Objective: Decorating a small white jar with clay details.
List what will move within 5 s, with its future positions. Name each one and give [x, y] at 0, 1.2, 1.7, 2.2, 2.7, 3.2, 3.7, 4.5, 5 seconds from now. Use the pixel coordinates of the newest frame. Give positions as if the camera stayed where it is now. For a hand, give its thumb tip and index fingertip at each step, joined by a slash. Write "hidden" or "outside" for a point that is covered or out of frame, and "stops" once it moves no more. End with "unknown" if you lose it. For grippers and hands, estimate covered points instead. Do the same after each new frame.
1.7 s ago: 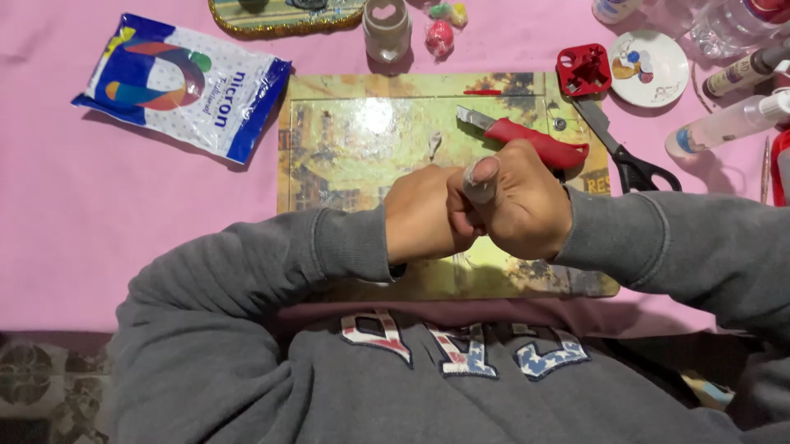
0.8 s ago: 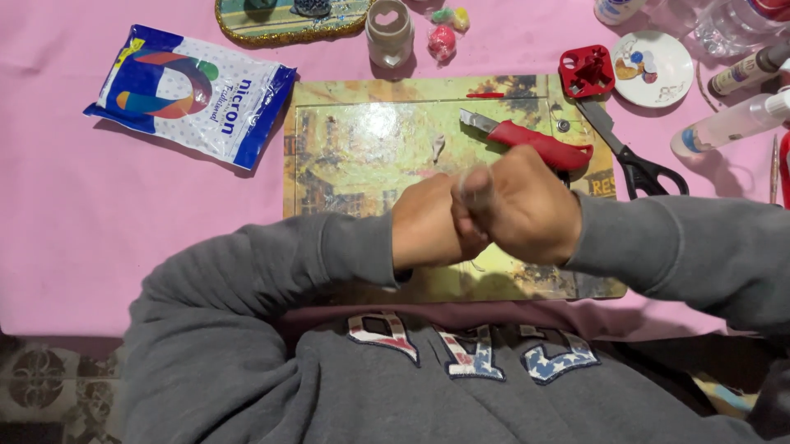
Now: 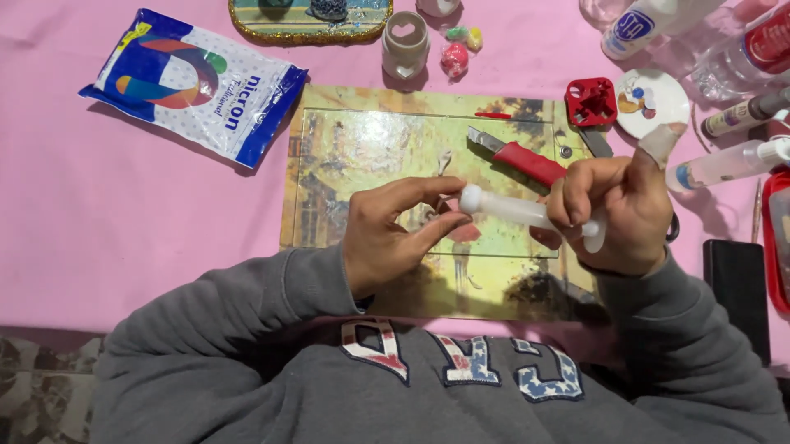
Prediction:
white plastic syringe extruder: [528, 213] [544, 55] [531, 68] stops
thin white clay strand: [452, 197] [437, 168] [441, 154] [435, 186] [438, 211] [441, 216] [440, 216] [436, 216] [437, 198]
left hand: [464, 217]/[460, 181] [438, 173]/[445, 168] [445, 154]/[448, 145] [428, 172]/[418, 168] [446, 221]/[438, 193] [447, 233]/[439, 203] [436, 227]/[438, 223] [424, 221]/[432, 219] [400, 192]/[409, 187]
right hand: [659, 142]/[582, 220] [513, 80]/[529, 86] [462, 182]/[412, 195] [461, 197]/[447, 195] [449, 215]/[452, 197] [452, 216]/[452, 199] [456, 211]/[454, 196] [452, 210]/[447, 201] [471, 202]/[466, 190]

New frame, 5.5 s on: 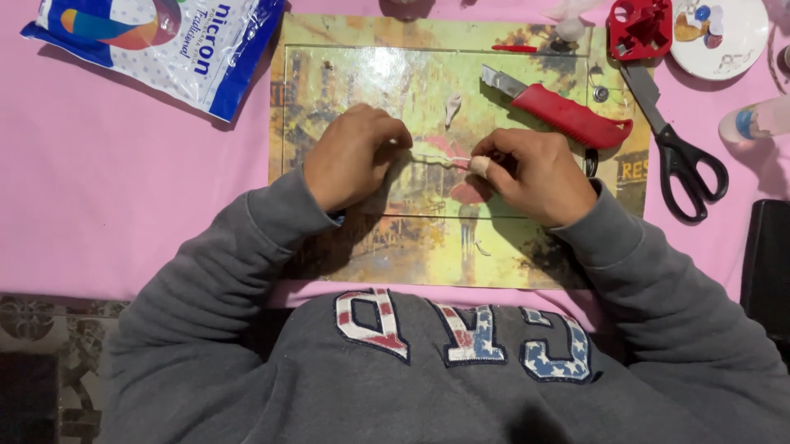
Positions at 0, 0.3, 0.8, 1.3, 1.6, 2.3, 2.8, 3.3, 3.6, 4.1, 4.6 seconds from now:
thin white clay strand: [442, 155] [463, 160] [457, 159] [458, 175] [460, 168] [456, 172] [450, 156] [443, 165] [439, 163] [459, 163] [455, 150]
left hand: [397, 155]/[404, 148] [450, 204]/[452, 154] [463, 237]/[447, 162] [447, 211]/[446, 169] [426, 180]/[427, 169] [461, 247]/[447, 174] [457, 220]/[426, 141] [462, 236]/[426, 158] [461, 257]/[426, 163] [443, 251]/[420, 163] [427, 234]/[405, 160]
right hand: [474, 158]/[477, 154] [480, 165]/[480, 143] [457, 224]/[465, 161] [479, 182]/[474, 169] [486, 170]/[485, 163] [447, 249]/[463, 181] [461, 227]/[478, 159] [445, 231]/[454, 164] [435, 221]/[444, 150] [419, 253]/[423, 169] [405, 235]/[414, 156]

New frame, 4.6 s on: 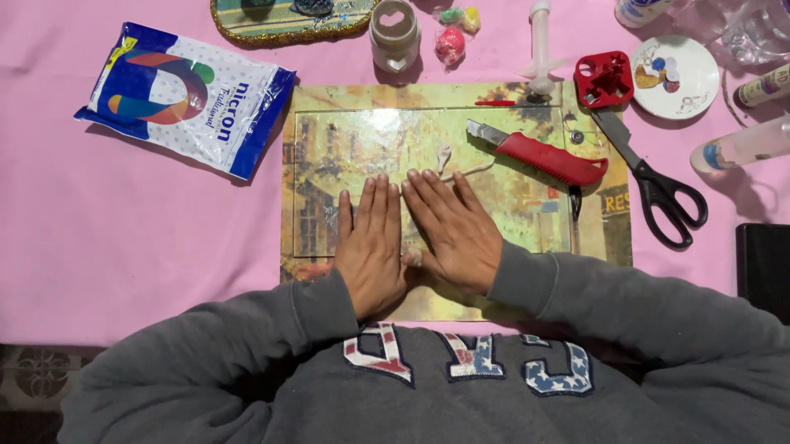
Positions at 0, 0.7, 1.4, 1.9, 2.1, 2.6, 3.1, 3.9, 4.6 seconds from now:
thin white clay strand: [442, 179] [426, 169] [435, 186] [434, 188] [431, 197] [426, 195] [428, 182] [426, 193] [422, 192]
red utility knife: [542, 155] [542, 144] [539, 143] [537, 146] [534, 150] [534, 148] [534, 148] [534, 148] [535, 141]
left hand: [420, 259]/[395, 190] [399, 199]/[380, 182] [390, 192]/[395, 175] [438, 268]/[407, 196] [429, 273]/[393, 199] [431, 281]/[394, 204] [446, 265]/[413, 190] [426, 250]/[403, 196] [370, 179]/[372, 174]
right hand: [397, 262]/[403, 186] [478, 170]/[475, 143] [487, 213]/[481, 188] [451, 230]/[469, 167] [455, 250]/[473, 179] [440, 235]/[456, 167] [431, 238]/[443, 171] [436, 227]/[446, 170] [480, 209]/[469, 187]

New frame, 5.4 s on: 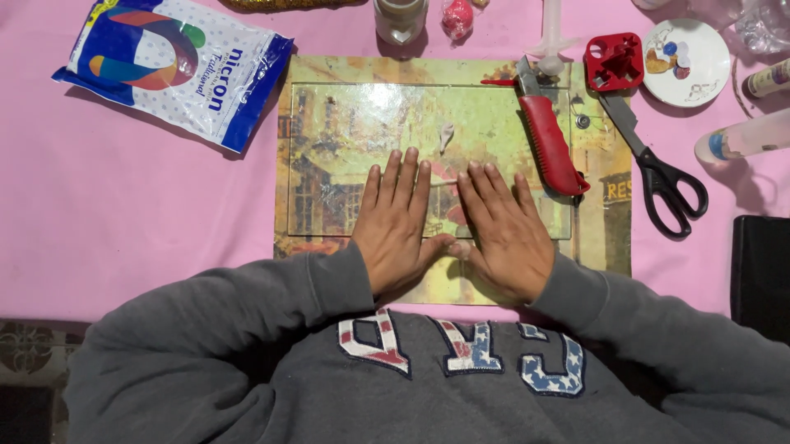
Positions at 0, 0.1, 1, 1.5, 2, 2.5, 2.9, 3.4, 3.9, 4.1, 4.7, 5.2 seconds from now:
thin white clay strand: [442, 184] [441, 179] [419, 182] [419, 184] [420, 169] [431, 163] [425, 172] [422, 173] [424, 164] [423, 164] [424, 155] [428, 151]
left hand: [455, 240]/[425, 166] [457, 241]/[427, 168] [432, 249]/[402, 184] [413, 242]/[371, 173] [409, 234]/[365, 167] [428, 221]/[397, 156] [426, 232]/[386, 161] [423, 242]/[378, 169] [429, 239]/[386, 166] [422, 250]/[386, 177] [419, 249]/[382, 177] [378, 163]/[374, 162]
right hand: [442, 250]/[459, 175] [437, 242]/[458, 167] [412, 241]/[425, 164] [444, 245]/[459, 162] [457, 222]/[476, 154] [453, 227]/[468, 157] [445, 238]/[462, 162] [441, 223]/[460, 150] [439, 225]/[457, 153] [442, 229]/[460, 157] [449, 208]/[470, 139] [479, 146]/[481, 141]

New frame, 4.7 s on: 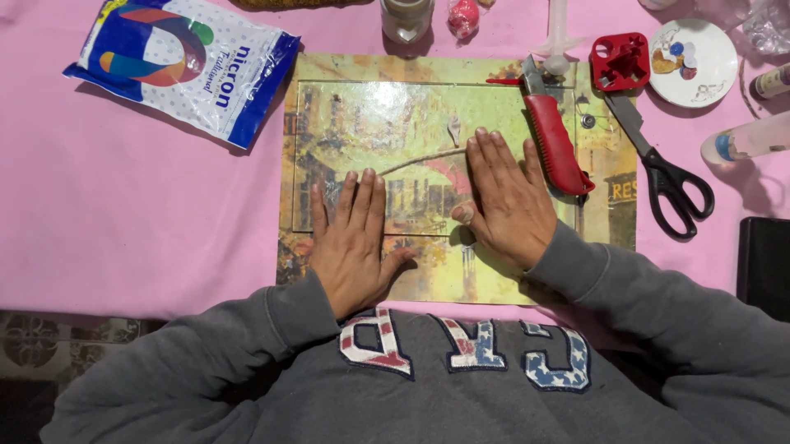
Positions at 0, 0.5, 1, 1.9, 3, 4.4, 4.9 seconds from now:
thin white clay strand: [423, 158] [427, 154] [438, 175] [440, 190] [405, 178] stops
left hand: [418, 253]/[381, 180] [377, 165]/[372, 164] [381, 172]/[382, 163] [429, 262]/[401, 189] [473, 247]/[461, 172] [483, 247]/[463, 170] [484, 247]/[465, 169]
right hand: [448, 212]/[470, 141] [479, 148]/[481, 144] [493, 177]/[490, 162] [465, 255]/[498, 172] [465, 231]/[487, 153] [476, 246]/[480, 158] [477, 228]/[484, 144]

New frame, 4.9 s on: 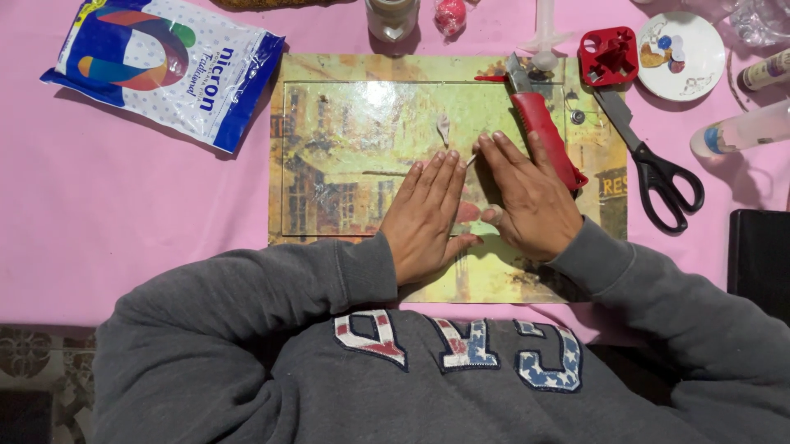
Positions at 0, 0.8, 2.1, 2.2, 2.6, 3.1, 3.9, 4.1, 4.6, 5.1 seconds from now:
thin white clay strand: [402, 174] [403, 172] [405, 171] [405, 172] [405, 171] [408, 172] [426, 182] [421, 180] [412, 187] [414, 183]
red utility knife: [539, 128] [532, 109] [544, 121] stops
left hand: [484, 241]/[463, 164] [487, 242]/[463, 163] [488, 243]/[464, 164] [488, 243]/[465, 163] [488, 242]/[464, 163] [479, 237]/[466, 164] [437, 257]/[400, 181] [433, 255]/[395, 181] [413, 250]/[375, 180] [381, 158]/[382, 122]
right hand: [476, 221]/[481, 139] [479, 149]/[490, 151] [486, 155]/[496, 155] [487, 154]/[498, 156] [488, 149]/[510, 152] [468, 230]/[484, 161] [446, 248]/[450, 167] [439, 246]/[442, 170] [427, 254]/[426, 177] [445, 250]/[432, 177]

